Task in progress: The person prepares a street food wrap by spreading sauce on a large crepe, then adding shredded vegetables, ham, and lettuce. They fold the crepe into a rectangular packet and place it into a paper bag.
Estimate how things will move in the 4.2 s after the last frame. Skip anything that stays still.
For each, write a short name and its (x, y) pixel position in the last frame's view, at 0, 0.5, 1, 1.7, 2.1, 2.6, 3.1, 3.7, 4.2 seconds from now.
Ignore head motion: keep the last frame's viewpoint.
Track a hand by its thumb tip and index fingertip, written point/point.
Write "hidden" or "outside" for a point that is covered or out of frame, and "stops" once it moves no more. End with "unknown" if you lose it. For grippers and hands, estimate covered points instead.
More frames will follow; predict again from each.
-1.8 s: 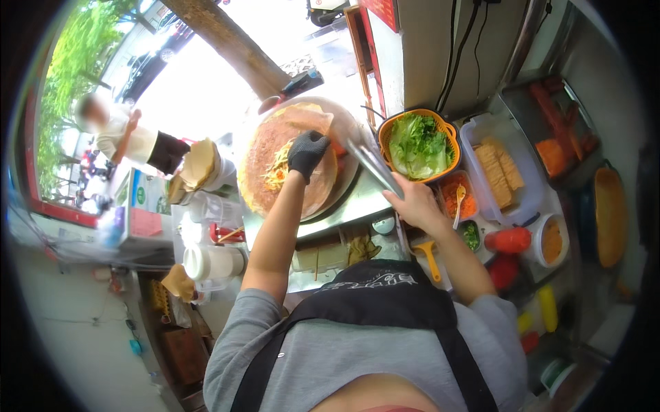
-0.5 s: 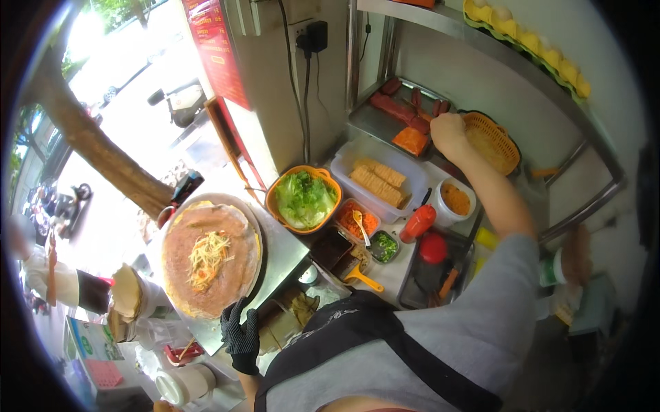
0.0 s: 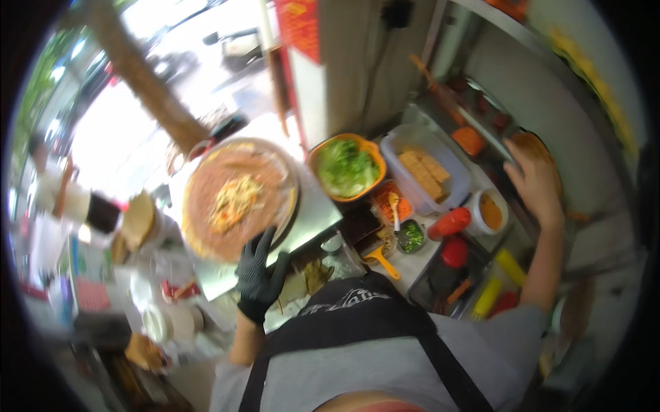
metal tongs: (487, 134) (343, 232) (283, 227) (279, 225) (289, 228) (283, 230) (281, 225) (311, 181) (312, 174)
orange meat fillet: (445, 98) (307, 238) (223, 206) (233, 217) (242, 215) (239, 221) (238, 206) (265, 146) (270, 145)
bamboo skewer: (421, 66) (278, 249) (225, 240) (230, 240) (233, 239) (235, 246) (229, 240) (217, 257) hidden
left hand: (286, 253)/(273, 227) (266, 256)/(264, 250) (223, 254)/(239, 254) (227, 266)/(221, 243) (227, 265)/(225, 240) (233, 257)/(241, 256) (237, 257)/(224, 245) (217, 285)/(210, 278) (231, 337)/(226, 334)
right hand: (510, 170)/(509, 145) (402, 231)/(380, 207) (325, 242)/(312, 240) (313, 236)/(302, 235) (322, 239)/(310, 235) (328, 245)/(314, 238) (325, 243)/(312, 235) (340, 207)/(333, 209) (347, 200)/(335, 192)

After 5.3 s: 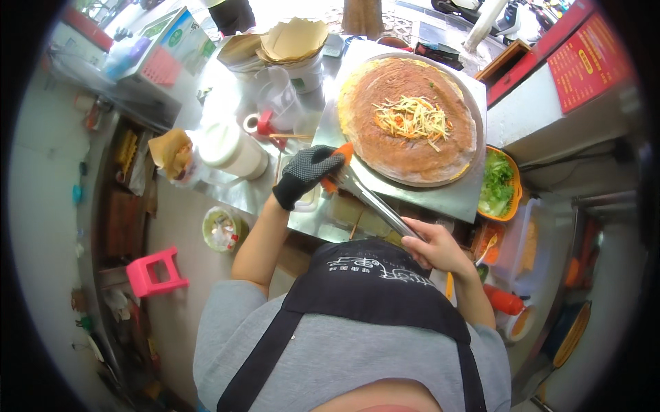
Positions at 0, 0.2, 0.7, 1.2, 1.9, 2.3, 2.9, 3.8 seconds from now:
metal tongs: (376, 204) (364, 203) (355, 174) (346, 156) (350, 155) (348, 161) (431, 154) (526, 274)
orange meat fillet: (337, 167) (332, 159) (285, 156) (302, 144) hidden hidden hidden hidden
left hand: (340, 159)/(342, 160) (329, 156)/(332, 158) (276, 155)/(283, 148) (296, 145)/(296, 133) (326, 117)/(324, 105) (287, 136)/(282, 123) (315, 151)/(312, 135) (359, 144)/(357, 127)
right hand: (404, 240)/(397, 219) (388, 240)/(381, 221) (362, 199)/(356, 197) (350, 174)/(341, 170) (363, 172)/(345, 167) (360, 183)/(343, 182) (430, 189)/(446, 170) (521, 277)/(512, 273)

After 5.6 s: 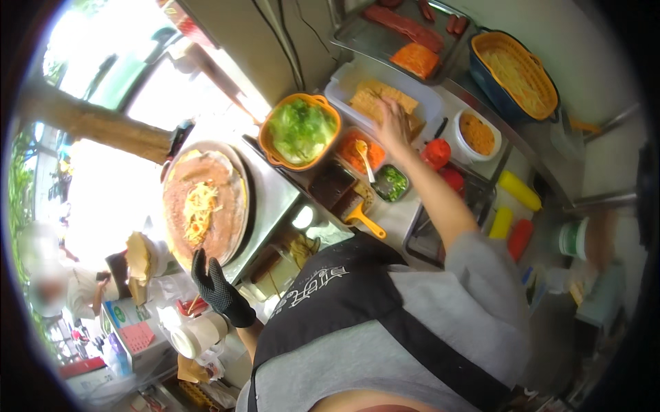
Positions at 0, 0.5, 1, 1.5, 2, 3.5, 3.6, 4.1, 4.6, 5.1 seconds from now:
metal tongs: hidden hidden hidden hidden hidden (462, 214) (433, 205) (274, 189) (296, 182) (294, 196)
rectangular crispy cracker: (388, 106) (384, 107) (324, 101) (199, 219) (198, 213) stops
left hand: (211, 261)/(200, 251) (214, 314)/(203, 310) (213, 300)/(201, 295) (217, 315)/(206, 312) (204, 299)/(195, 294) (229, 276)/(222, 266) (227, 280)/(221, 271) (198, 271)/(173, 263) unknown
right hand: (376, 119)/(379, 101) (388, 127)/(393, 94) (331, 117)/(329, 98) (218, 203)/(193, 194) (207, 193)/(192, 174) (443, 214)/(456, 215) (412, 227)/(419, 219) (290, 209)/(296, 212) (313, 195)/(312, 195) (313, 205)/(310, 206)

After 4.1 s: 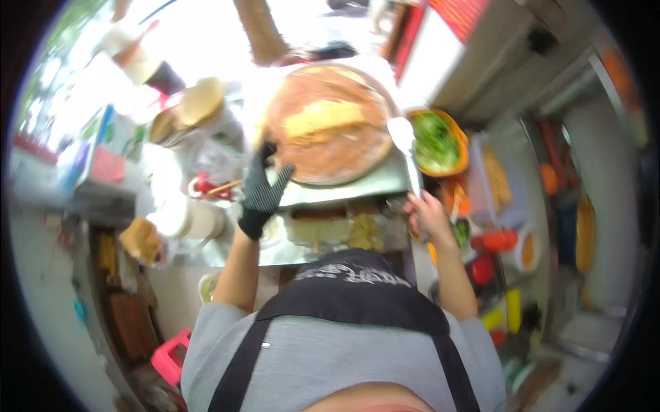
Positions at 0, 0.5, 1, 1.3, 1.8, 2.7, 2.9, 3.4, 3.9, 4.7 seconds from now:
metal tongs: (411, 168) (420, 178) (412, 186) (408, 199) (402, 188) (398, 180) (399, 187) (398, 177) (411, 178) (383, 171)
large sauced crepe: (326, 124) (326, 124) (326, 124) (326, 124) (326, 124) (326, 124) (326, 124) (326, 124) (323, 109) (320, 109)
right hand: (411, 193)/(408, 198) (426, 199)/(418, 196) (422, 205)/(413, 203) (420, 217)/(409, 216) (414, 205)/(402, 205) (412, 197)/(399, 196) (410, 200)/(398, 200) (411, 194)/(398, 193) (416, 197)/(408, 201) (402, 208)/(395, 195)

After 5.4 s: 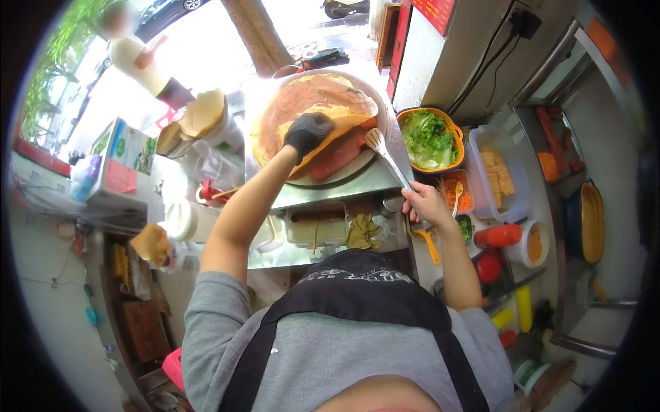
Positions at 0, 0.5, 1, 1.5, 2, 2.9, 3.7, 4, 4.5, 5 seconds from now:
metal tongs: (395, 168) (401, 151) (375, 133) (379, 138) (399, 154) (402, 149) (372, 111) (371, 110) (381, 102) (373, 93)
long pink ham slice: (340, 152) (355, 130) (308, 113) (318, 125) stops
large sauced crepe: (312, 115) (311, 130) (316, 127) (316, 127) (316, 127) (310, 130) stops
left hand: (334, 125)/(329, 123) (338, 142)/(339, 137) (282, 130)/(284, 126) (283, 136)/(275, 127) (341, 121)/(336, 117) (351, 106)/(348, 114) (336, 84)/(328, 102) (328, 95)/(323, 104) (319, 99)/(316, 105) (322, 93)/(319, 102)
right hand: (405, 189)/(400, 189) (424, 186)/(410, 176) (388, 160)/(379, 156) (385, 162)/(382, 160) (403, 180)/(399, 176) (416, 164)/(408, 170) (399, 129)/(388, 119) (403, 126)/(394, 124) (396, 102)/(393, 111) (399, 103)/(393, 91)

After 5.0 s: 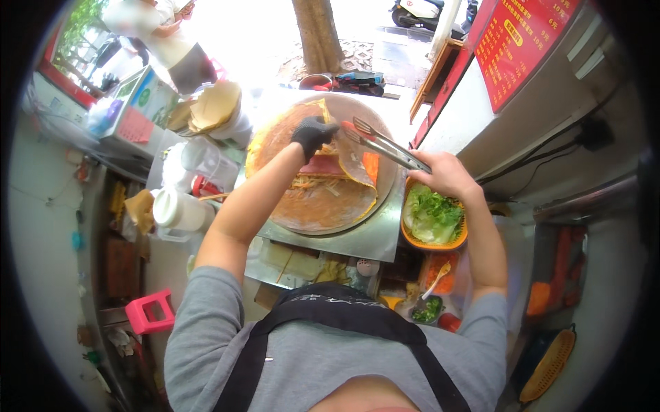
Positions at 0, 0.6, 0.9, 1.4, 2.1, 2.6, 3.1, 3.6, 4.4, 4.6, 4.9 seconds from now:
metal tongs: (390, 148) (420, 156) (416, 182) (311, 248) (264, 236) (261, 247) (259, 250) (258, 226) (273, 250) (288, 258) (285, 254)
orange meat fillet: hidden hidden hidden hidden hidden hidden (224, 178) (224, 178) (232, 197) (239, 207) (242, 211)
large sauced crepe: (311, 168) (318, 165) (318, 165) (318, 165) (318, 165) (318, 165) (322, 160) stops
left hand: (339, 125)/(333, 133) (322, 130)/(334, 122) (228, 201)/(237, 185) (215, 220)/(220, 208) (262, 186)/(266, 163) (255, 181)/(271, 164) (280, 163)/(286, 158) (284, 152)/(289, 150) (275, 159)/(281, 155) (270, 167)/(276, 161) (264, 171)/(270, 164)
right hand: (414, 171)/(413, 153) (429, 179)/(424, 173) (420, 208)/(423, 191) (328, 268)/(317, 267) (263, 261)/(261, 250) (258, 264)/(257, 256) (257, 269)/(256, 261) (254, 234)/(255, 230) (267, 273)/(270, 265) (281, 281)/(282, 272) (281, 284)/(281, 275)

